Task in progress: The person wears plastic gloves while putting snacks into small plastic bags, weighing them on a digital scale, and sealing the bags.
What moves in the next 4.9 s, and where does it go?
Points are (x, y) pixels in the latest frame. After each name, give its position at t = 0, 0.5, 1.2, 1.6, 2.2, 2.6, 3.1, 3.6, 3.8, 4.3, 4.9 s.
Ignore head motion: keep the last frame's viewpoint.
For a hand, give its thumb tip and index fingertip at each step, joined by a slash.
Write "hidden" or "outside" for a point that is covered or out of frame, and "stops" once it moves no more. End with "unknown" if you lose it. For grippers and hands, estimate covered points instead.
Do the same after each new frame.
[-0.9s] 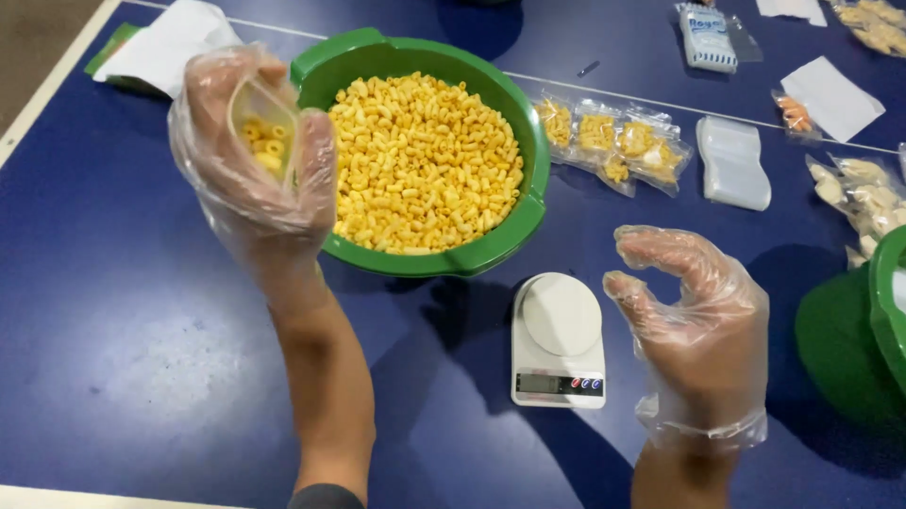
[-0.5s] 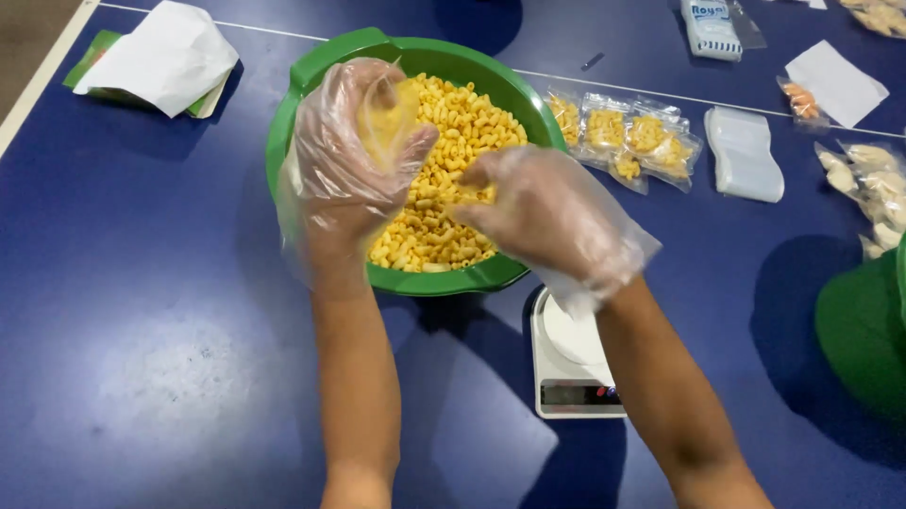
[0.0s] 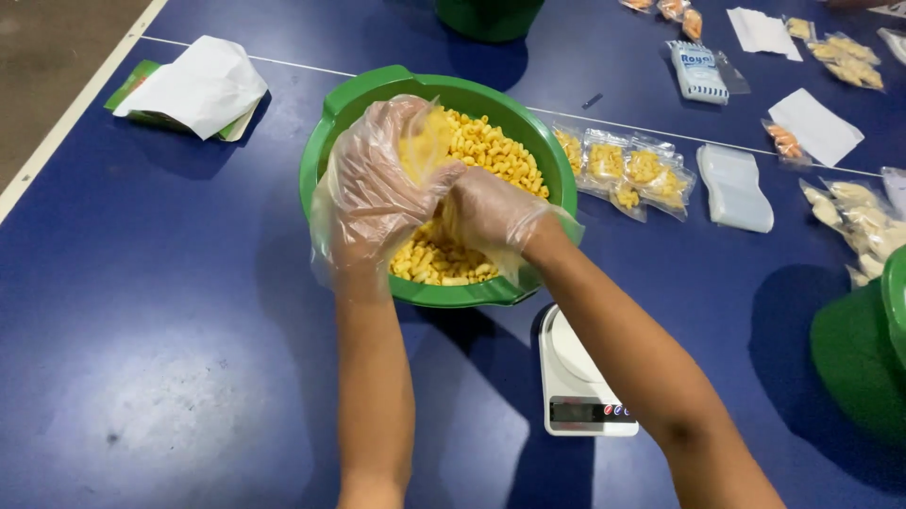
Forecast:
small clear plastic bag of yellow snacks: (422, 148) (446, 160) (455, 165) (448, 167) (421, 209) (429, 191) (590, 282) (644, 294) (649, 317) (661, 333) (645, 324)
handful of yellow puffed snacks: (450, 216) (492, 134) (472, 139) hidden hidden hidden hidden hidden hidden hidden hidden
left hand: (462, 164)/(419, 108) (477, 178)/(444, 129) (493, 185)/(448, 134) (496, 181)/(462, 141) (397, 158)/(468, 134) (335, 125)/(442, 100) (587, 213)/(625, 202) (694, 310)/(663, 279) (702, 336)/(669, 309) (717, 367)/(688, 327) (692, 356)/(667, 326)
right hand: (432, 221)/(439, 218) (483, 142)/(480, 129) (472, 153)/(467, 128) (456, 152)/(456, 114) (472, 65)/(477, 45) (495, 145)/(493, 146) (590, 304)/(591, 300) (671, 292)/(674, 304) (668, 319)/(663, 310) (672, 304)/(674, 300) (645, 325)/(649, 306)

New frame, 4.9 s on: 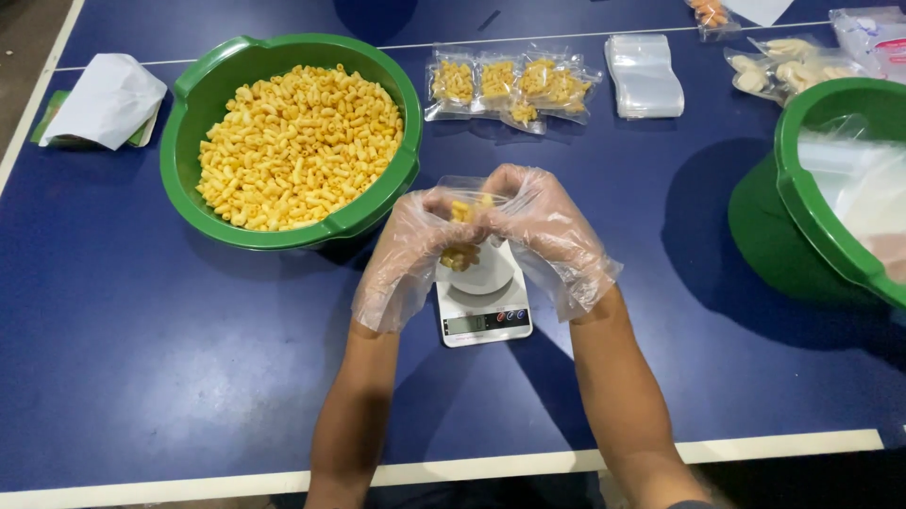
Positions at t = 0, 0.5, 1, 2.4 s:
left hand: (499, 245)/(485, 222) (498, 242)/(478, 197) (494, 250)/(479, 224) (488, 258)/(479, 236)
right hand: (465, 226)/(473, 209) (482, 184)/(495, 168) (489, 201)/(498, 186) (473, 239)/(486, 240)

